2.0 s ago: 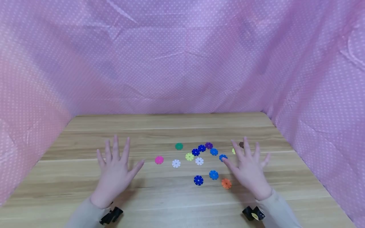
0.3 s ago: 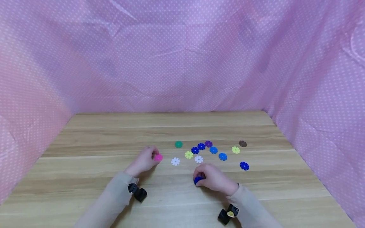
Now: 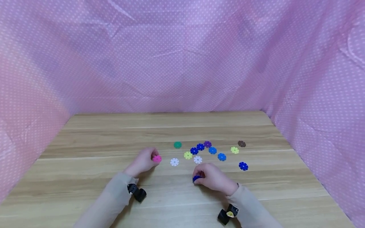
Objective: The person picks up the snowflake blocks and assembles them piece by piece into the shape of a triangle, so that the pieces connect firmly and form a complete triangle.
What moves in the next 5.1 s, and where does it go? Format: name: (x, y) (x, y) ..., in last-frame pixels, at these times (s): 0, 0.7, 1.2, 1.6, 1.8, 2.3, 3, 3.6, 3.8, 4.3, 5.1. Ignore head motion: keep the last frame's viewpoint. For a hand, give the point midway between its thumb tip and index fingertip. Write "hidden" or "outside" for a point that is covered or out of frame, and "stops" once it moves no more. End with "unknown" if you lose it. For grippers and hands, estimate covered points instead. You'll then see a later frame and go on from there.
pink snowflake block: (157, 159) (162, 155) (172, 159) (175, 157) (177, 156) (178, 159) (178, 158) (178, 160) (179, 159) (173, 158) (171, 163)
dark blue snowflake block: (197, 179) (196, 173) (195, 165) (188, 157) (188, 156) (187, 158) (187, 156) (186, 158) (186, 158) (181, 159) (180, 165)
left hand: (156, 161) (162, 158) (171, 161) (175, 159) (177, 158) (179, 162) (179, 161) (181, 163) (180, 163) (175, 161) (173, 165)
right hand: (192, 183) (193, 176) (193, 167) (187, 159) (187, 154) (186, 156) (186, 156) (186, 158) (185, 158) (199, 156) (223, 182)

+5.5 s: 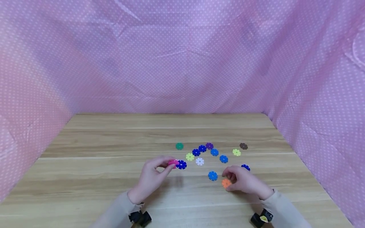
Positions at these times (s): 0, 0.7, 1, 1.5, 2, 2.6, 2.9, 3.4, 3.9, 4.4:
pink snowflake block: (173, 163) (173, 162) (174, 160) (174, 160) (177, 162) stops
orange snowflake block: (227, 184) (229, 184) (225, 182) (210, 171) (199, 164) (197, 164) stops
right hand: (223, 185) (226, 187) (222, 185) (207, 172) (198, 166) (195, 165) stops

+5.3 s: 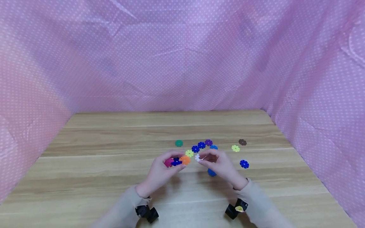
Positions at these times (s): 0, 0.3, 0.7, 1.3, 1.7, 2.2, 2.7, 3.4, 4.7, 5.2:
light blue snowflake block: (212, 172) (212, 172) (212, 172) (212, 170) (206, 166) (198, 162) (194, 160) (193, 161) stops
right hand: (198, 160) (208, 162) (209, 172) (208, 175) (204, 169) (197, 163) (193, 160) (192, 161) (192, 162) (204, 160)

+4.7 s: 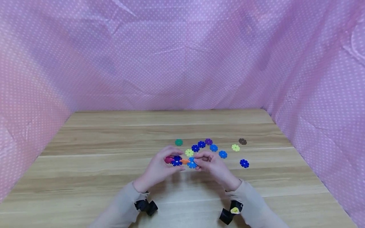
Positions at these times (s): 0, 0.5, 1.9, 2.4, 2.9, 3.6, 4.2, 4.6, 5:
pink snowflake block: (169, 160) (167, 161) (163, 164) (164, 163) (166, 165) (171, 167) (175, 143) (173, 142) (167, 138)
dark blue snowflake block: (177, 161) (174, 162) (171, 164) (172, 164) (174, 166) (178, 170) (180, 150) (178, 150) (172, 145)
orange snowflake block: (185, 161) (182, 162) (179, 164) (180, 164) (183, 168) (186, 172) (186, 156) (182, 156) (177, 151)
light blue snowflake block: (193, 163) (191, 163) (187, 165) (189, 165) (191, 170) (194, 175) (190, 163) (187, 163) (182, 157)
dark blue snowflake block: (245, 163) (245, 163) (244, 162) (242, 164) (237, 168) (204, 176) (199, 170) (195, 170) (191, 163)
left hand: (183, 163) (183, 164) (178, 167) (179, 165) (181, 169) (186, 172) (174, 150) (175, 150) (171, 147)
right hand: (192, 162) (204, 160) (244, 164) (242, 166) (233, 169) (196, 175) (192, 165) (188, 165) (189, 164)

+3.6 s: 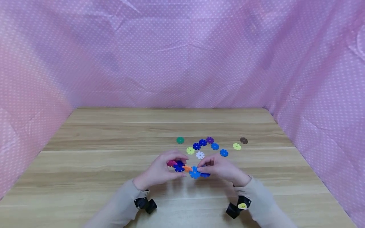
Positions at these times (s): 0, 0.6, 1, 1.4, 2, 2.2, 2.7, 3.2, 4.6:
pink snowflake block: (172, 163) (176, 140) (174, 139) (168, 135) (170, 135) (171, 135) (173, 136) (174, 134) (180, 129)
dark blue snowflake block: (179, 167) (182, 147) (179, 147) (174, 142) (175, 142) (176, 142) (177, 142) (178, 140) (181, 134)
orange snowflake block: (187, 169) (187, 153) (183, 153) (178, 148) (180, 147) (181, 147) (183, 148) (183, 146) (181, 141)
light blue snowflake block: (195, 172) (191, 160) (188, 160) (183, 154) (186, 152) (187, 152) (188, 154) (188, 152) (182, 147)
dark blue snowflake block: (205, 174) (200, 167) (196, 167) (192, 160) (192, 158) (193, 157) (194, 158) (192, 157) (183, 153)
left hand: (187, 169) (175, 147) (177, 147) (172, 143) (174, 142) (175, 143) (177, 144) (176, 141) (180, 154)
right hand: (196, 172) (193, 162) (189, 162) (190, 161) (189, 162) (190, 163) (190, 163) (191, 160) (216, 148)

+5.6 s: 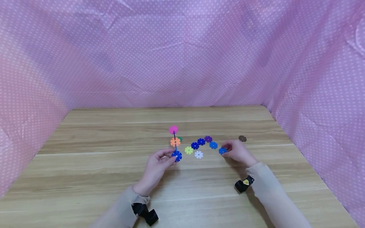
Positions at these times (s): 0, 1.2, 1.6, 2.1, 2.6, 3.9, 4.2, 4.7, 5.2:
light blue snowflake block: (223, 151) (207, 158) (194, 159) (190, 158) (190, 158) (186, 161) (187, 159) (185, 156) (179, 152)
right hand: (221, 153) (206, 157) (193, 160) (191, 159) (190, 159) (187, 164) (187, 163) (188, 159) (197, 152)

